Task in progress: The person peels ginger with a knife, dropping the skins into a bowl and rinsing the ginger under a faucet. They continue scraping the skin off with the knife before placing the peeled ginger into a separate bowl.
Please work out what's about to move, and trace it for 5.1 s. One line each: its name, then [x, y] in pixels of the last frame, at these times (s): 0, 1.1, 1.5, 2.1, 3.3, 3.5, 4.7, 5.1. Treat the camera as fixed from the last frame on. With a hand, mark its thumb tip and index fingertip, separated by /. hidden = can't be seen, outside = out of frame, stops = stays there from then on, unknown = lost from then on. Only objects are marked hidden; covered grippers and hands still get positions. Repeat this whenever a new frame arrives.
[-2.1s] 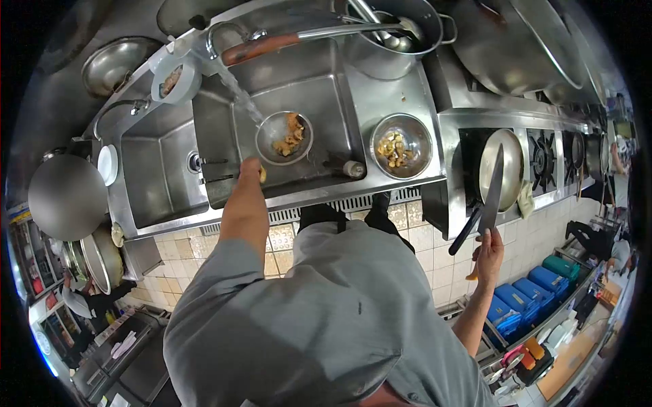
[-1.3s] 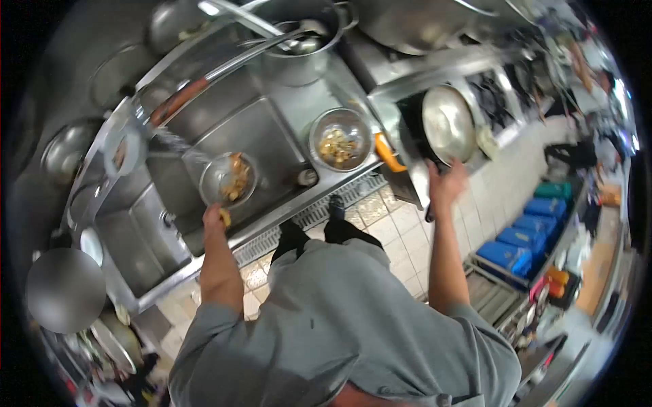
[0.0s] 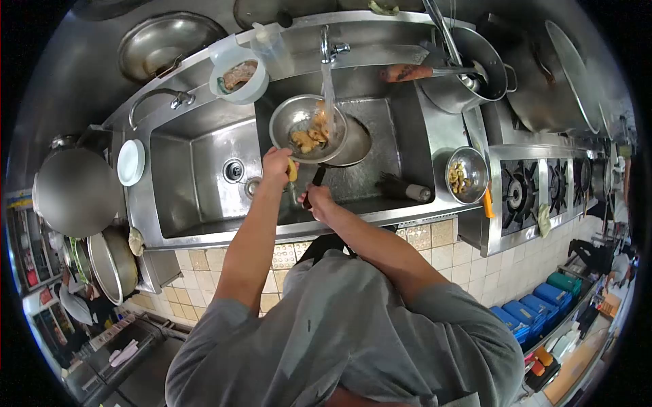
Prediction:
large knife with orange handle: [478, 155] [490, 168] [524, 190] [529, 200] [539, 217] [514, 195] [612, 284] [566, 198]
piece of ginger root: [291, 170] [346, 134] hidden hidden [347, 108] [348, 106] [462, 149] [467, 157]
steel frying pan with black handle: [344, 140] [341, 121] stops
steel strainer bowl of ginger pieces: [308, 129] [325, 136] stops
left hand: [290, 146]/[283, 144] [352, 119]/[351, 117] [464, 132]/[460, 123] [465, 128]/[459, 125] [353, 95]/[356, 93] [345, 94]/[351, 93] [460, 150]/[462, 127] [466, 155]/[473, 140]
right hand: [306, 183]/[306, 186] [490, 198]/[496, 185] [513, 223]/[521, 210] [509, 234]/[517, 223] [530, 255]/[532, 242] [505, 232]/[506, 217] [597, 329]/[616, 261] [557, 217]/[546, 202]

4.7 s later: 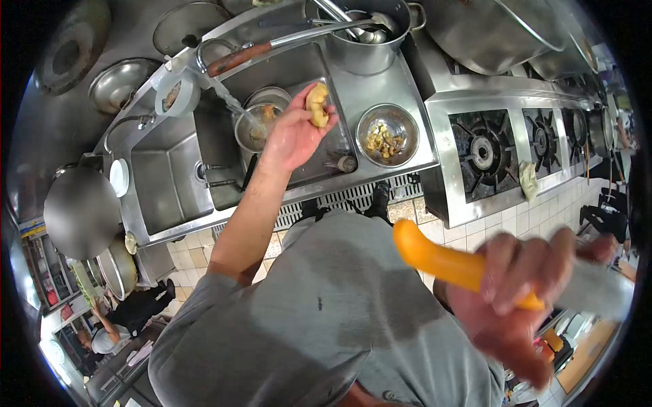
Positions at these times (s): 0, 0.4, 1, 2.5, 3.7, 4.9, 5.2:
large knife with orange handle: [576, 285] [453, 117] [374, 123] [369, 141] [388, 150] [373, 136] [364, 150]
piece of ginger root: [318, 105] [320, 111] [340, 130] hidden [380, 116] [401, 121] [383, 120]
left hand: [307, 107]/[318, 82] [309, 109]/[331, 91] [338, 121]/[359, 106] [358, 122]/[370, 118] [355, 91]/[381, 106] [336, 96]/[400, 97] [324, 94]/[387, 93]
right hand: [526, 385]/[596, 223] [439, 151]/[425, 134] [383, 152]/[392, 156] [377, 168]/[373, 164] [412, 188]/[415, 161] [383, 177]/[408, 134] [385, 184]/[411, 134]

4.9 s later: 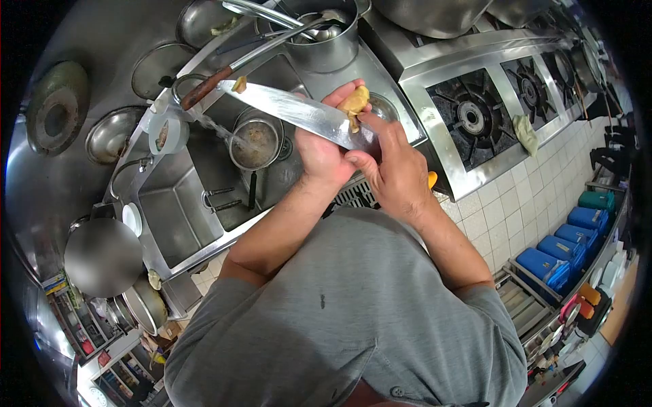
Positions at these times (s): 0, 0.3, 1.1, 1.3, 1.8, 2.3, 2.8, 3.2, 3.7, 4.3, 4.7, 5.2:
large knife with orange handle: [328, 123] [321, 138] [316, 149] [299, 152] [300, 144] [303, 139] [303, 141] [312, 145] [315, 135] [317, 137] [325, 131] [337, 116]
piece of ginger root: [354, 102] [341, 107] [312, 106] [313, 103] [310, 103] [324, 105] [319, 105] [322, 106] [330, 108] [332, 111] [343, 121] [340, 149]
left hand: [287, 97]/[346, 80] [281, 99]/[337, 81] [294, 84]/[313, 78] [288, 78]/[308, 69] [279, 82]/[301, 70] [295, 88]/[319, 76] [291, 87]/[314, 76] [299, 85]/[320, 77] [316, 88]/[334, 83] [317, 91]/[337, 87] [327, 101]/[352, 100] [332, 113]/[352, 113]
right hand: [348, 159]/[363, 112] [350, 165]/[364, 110] [346, 160]/[360, 111] [324, 179]/[336, 118] [324, 173]/[332, 114] [328, 167]/[335, 116] [329, 169]/[335, 117] [339, 164]/[352, 100] [342, 160]/[347, 106] [343, 161]/[346, 110] [347, 157]/[353, 109] [357, 139]/[360, 108]

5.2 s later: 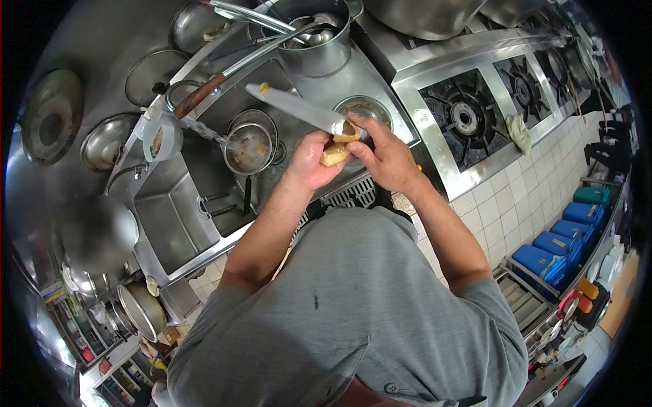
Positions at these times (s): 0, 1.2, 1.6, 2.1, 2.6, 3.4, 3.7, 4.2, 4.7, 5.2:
large knife with orange handle: [330, 122] [329, 140] [356, 105] [328, 134] [330, 150] [333, 143] [350, 118] [346, 120] [352, 118] [346, 124]
piece of ginger root: [334, 155] [344, 124] [346, 145] [333, 148] [323, 127] [333, 125] [350, 148] stops
left hand: [325, 119]/[346, 119] [326, 115]/[335, 116] [338, 123]/[349, 132] [324, 118]/[336, 126] [312, 109]/[333, 121] [322, 112]/[338, 116] [340, 125]/[355, 135] [340, 129]/[355, 139] [341, 125]/[353, 135] [343, 122]/[352, 130]
right hand: [350, 146]/[353, 114] [351, 159]/[361, 112] [371, 130]/[375, 101] [353, 157]/[358, 115] [351, 166]/[361, 120] [356, 161]/[364, 121] [366, 142]/[377, 106] stops

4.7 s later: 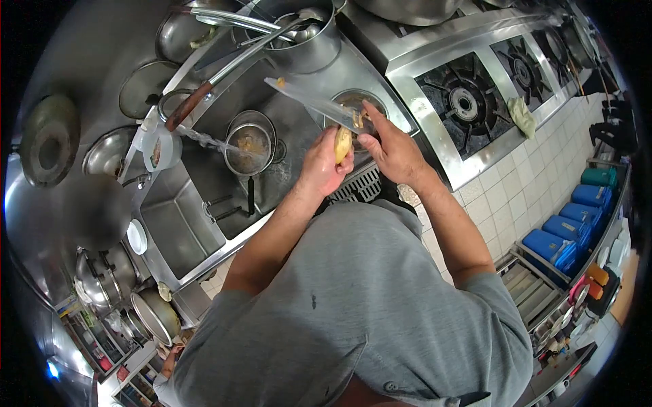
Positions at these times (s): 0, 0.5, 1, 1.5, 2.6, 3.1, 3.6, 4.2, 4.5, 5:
large knife with orange handle: [341, 115] [336, 121] [327, 127] [330, 128] [443, 131] [374, 136] [402, 133] [405, 137] [390, 124] [377, 130]
piece of ginger root: [342, 143] [344, 143] [343, 140] [336, 149] [283, 130] [233, 103] [217, 90] [214, 145] [247, 149] [250, 132]
left hand: [332, 122]/[345, 131] [334, 118]/[344, 126] [334, 120]/[346, 126] [335, 125]/[347, 131] [290, 133]/[293, 117] [213, 98]/[217, 94] [199, 84]/[207, 82] [214, 136]/[216, 131] [233, 144]/[235, 135] [230, 131]/[245, 128]
right hand: [360, 138]/[369, 100] [359, 141]/[368, 104] [346, 144]/[356, 108] [351, 147]/[363, 110] [468, 167]/[477, 111] [402, 166]/[403, 127] [419, 167]/[430, 132] [411, 153]/[416, 137] [396, 138]/[397, 122] [388, 148]/[385, 156]

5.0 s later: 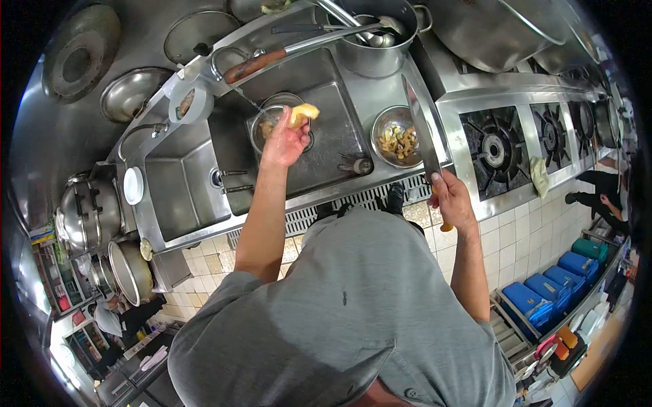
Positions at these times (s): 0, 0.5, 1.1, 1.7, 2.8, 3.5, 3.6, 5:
large knife with orange handle: [428, 153] [389, 149] [424, 118] [423, 118] [410, 117] [399, 117] [402, 116] [417, 110]
piece of ginger root: [303, 114] [323, 107] [387, 134] [391, 133] [387, 126] [382, 124] [384, 123] [385, 117]
left hand: [283, 106]/[299, 108] [309, 97]/[334, 85] [380, 104]/[409, 111] [375, 90]/[410, 110] [365, 74]/[413, 101] [372, 74]/[405, 99] [377, 71]/[411, 98] [359, 76]/[393, 96]
right hand: [434, 172]/[427, 178] [414, 181]/[412, 155] [423, 143]/[426, 140] [424, 143]/[428, 141] [408, 144]/[419, 148] [401, 146]/[406, 135] [403, 140]/[406, 127] [414, 135]/[425, 135]

